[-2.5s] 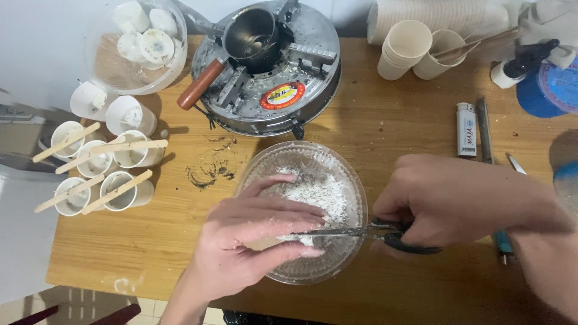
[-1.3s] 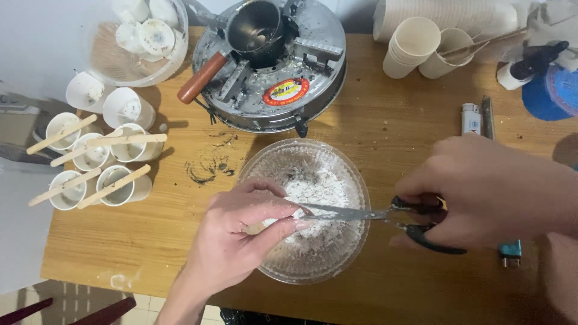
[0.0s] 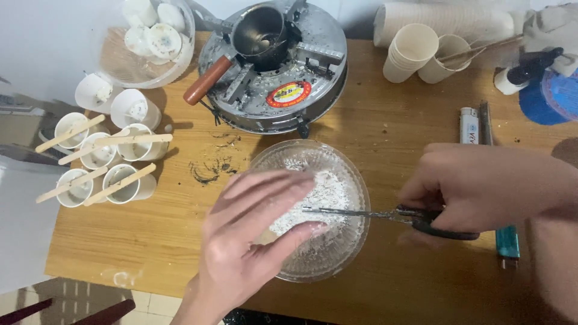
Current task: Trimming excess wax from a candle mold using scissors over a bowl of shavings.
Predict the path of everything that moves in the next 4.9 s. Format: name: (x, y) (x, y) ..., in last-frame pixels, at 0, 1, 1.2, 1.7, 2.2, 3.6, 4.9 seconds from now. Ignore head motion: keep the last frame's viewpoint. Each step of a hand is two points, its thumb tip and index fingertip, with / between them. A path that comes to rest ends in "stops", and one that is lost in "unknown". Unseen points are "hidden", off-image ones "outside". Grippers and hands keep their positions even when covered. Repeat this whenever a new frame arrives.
black-handled scissors: (384, 214) (375, 222) (374, 228) (380, 219) (381, 205) (379, 208) (374, 215)
small white wax piece: hidden (303, 219) (306, 232) (301, 215) (299, 198) hidden (298, 213)
left hand: (325, 222)/(316, 192) (312, 229)/(310, 214) (320, 253)/(317, 228) (307, 225)/(295, 212) (305, 205)/(299, 199) (309, 229)/(286, 180) (314, 213)/(312, 204)
right hand: (407, 243)/(455, 212) (402, 239)/(440, 215) (405, 244)/(445, 215) (431, 227)/(460, 214) (424, 220)/(459, 208) (440, 214)/(464, 206) (409, 224)/(445, 205)

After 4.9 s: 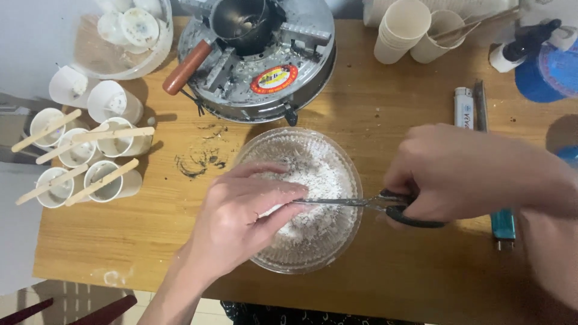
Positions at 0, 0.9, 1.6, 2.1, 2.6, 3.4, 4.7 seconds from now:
black-handled scissors: (368, 202) (369, 199) (372, 201) (373, 200) (371, 203) (372, 205) (391, 189)
left hand: (304, 204)/(301, 194) (307, 204)/(293, 200) (320, 222)/(298, 204) (307, 212)/(300, 201) (303, 217)/(305, 203) (314, 222)/(306, 209) (284, 165)/(299, 175)
right hand: (404, 211)/(441, 189) (395, 220)/(449, 191) (398, 218)/(451, 189) (405, 217)/(453, 187) (406, 220)/(455, 194) (412, 212)/(453, 190) (430, 208)/(488, 206)

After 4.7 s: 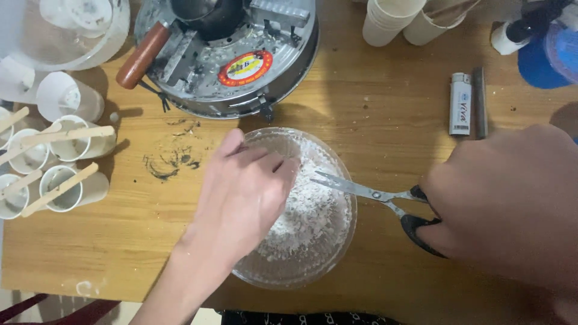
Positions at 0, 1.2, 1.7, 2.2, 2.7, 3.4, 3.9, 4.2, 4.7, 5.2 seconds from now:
black-handled scissors: (377, 195) (375, 211) (385, 221) (365, 220) (358, 215) (372, 210) (374, 212) (373, 211) (371, 209) (365, 204)
small white wax piece: hidden (272, 227) (278, 255) (277, 248) (271, 237) (272, 234) (272, 238) (271, 238) (270, 237) (272, 225)
left hand: (259, 173)/(275, 184) (274, 230)/(266, 227) (290, 266)/(291, 246) (292, 260)/(280, 242) (286, 240)/(279, 230) (290, 238)/(283, 216) (281, 243)/(284, 224) (283, 243)/(284, 228) (277, 241)/(281, 226) (289, 232)/(272, 220)
right hand: (419, 217)/(482, 216) (424, 220)/(468, 202) (429, 230)/(465, 205) (419, 219)/(451, 202) (380, 238)/(440, 209) (400, 230)/(456, 195) (414, 220)/(456, 198) (408, 223)/(456, 194) (414, 218)/(453, 192) (408, 207)/(447, 186)

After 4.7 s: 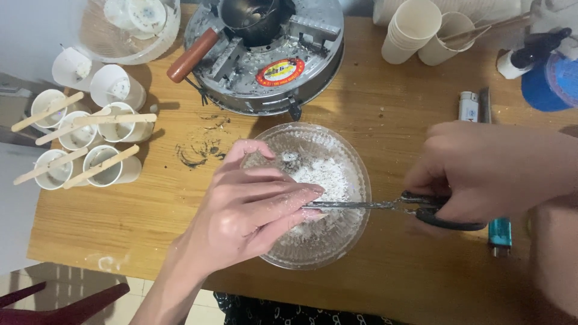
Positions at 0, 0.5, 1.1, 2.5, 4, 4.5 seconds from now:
black-handled scissors: (387, 205) (381, 200) (392, 199) (389, 205) (420, 186) (426, 179)
left hand: (312, 211)/(317, 197) (318, 210)/(308, 193) (322, 216)/(303, 199) (324, 225)/(310, 193) (323, 150)/(320, 158) (286, 185)/(302, 190)
right hand: (426, 215)/(464, 191) (421, 205)/(458, 185) (421, 222)/(477, 195) (435, 206)/(463, 191) (444, 204)/(512, 198) (451, 201)/(524, 197)

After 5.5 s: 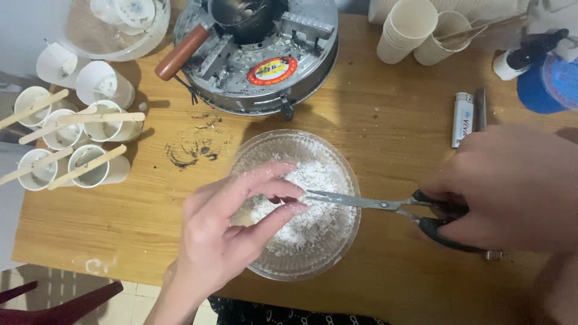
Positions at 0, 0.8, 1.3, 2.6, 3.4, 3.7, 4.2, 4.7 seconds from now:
black-handled scissors: (388, 206) (402, 225) (391, 210) (378, 201) (387, 228) (388, 227) (382, 222) (375, 205)
left hand: (303, 208)/(290, 169) (319, 229)/(297, 205) (303, 206)/(293, 189) (278, 198)/(270, 214) (308, 239)/(293, 229) (311, 241)/(293, 226) (306, 231)/(292, 221) (286, 197)/(254, 224)
right hand: (428, 221)/(478, 214) (434, 240)/(481, 209) (430, 216)/(467, 201) (409, 223)/(467, 214) (409, 262)/(467, 222) (412, 260)/(467, 219) (404, 238)/(465, 209) (417, 220)/(463, 215)

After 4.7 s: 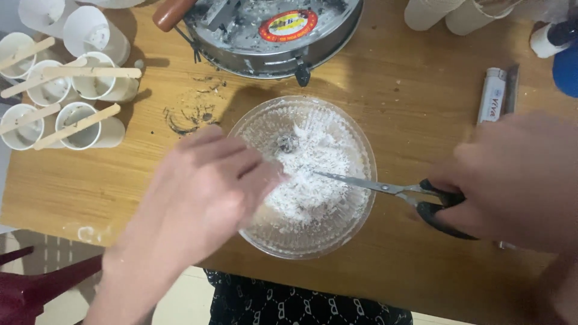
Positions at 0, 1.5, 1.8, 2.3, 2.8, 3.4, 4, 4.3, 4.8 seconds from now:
black-handled scissors: (390, 189) (396, 208) (394, 206) (401, 201) (407, 201) (389, 183) (394, 185) (393, 183) (388, 173)
left hand: (300, 174)/(263, 201) (320, 192)/(308, 201) (318, 191)/(320, 190) (324, 192)/(320, 176) (319, 193)/(314, 178) (309, 182)/(298, 173) (316, 191)/(307, 182) (312, 189)/(305, 184) (266, 154)/(273, 230)
right hand: (435, 206)/(487, 203) (417, 248)/(498, 212) (420, 238)/(496, 212) (421, 229)/(494, 196) (427, 240)/(499, 200) (411, 212)/(477, 193) (415, 210)/(488, 191) (415, 204)/(488, 194) (416, 183)/(488, 182)

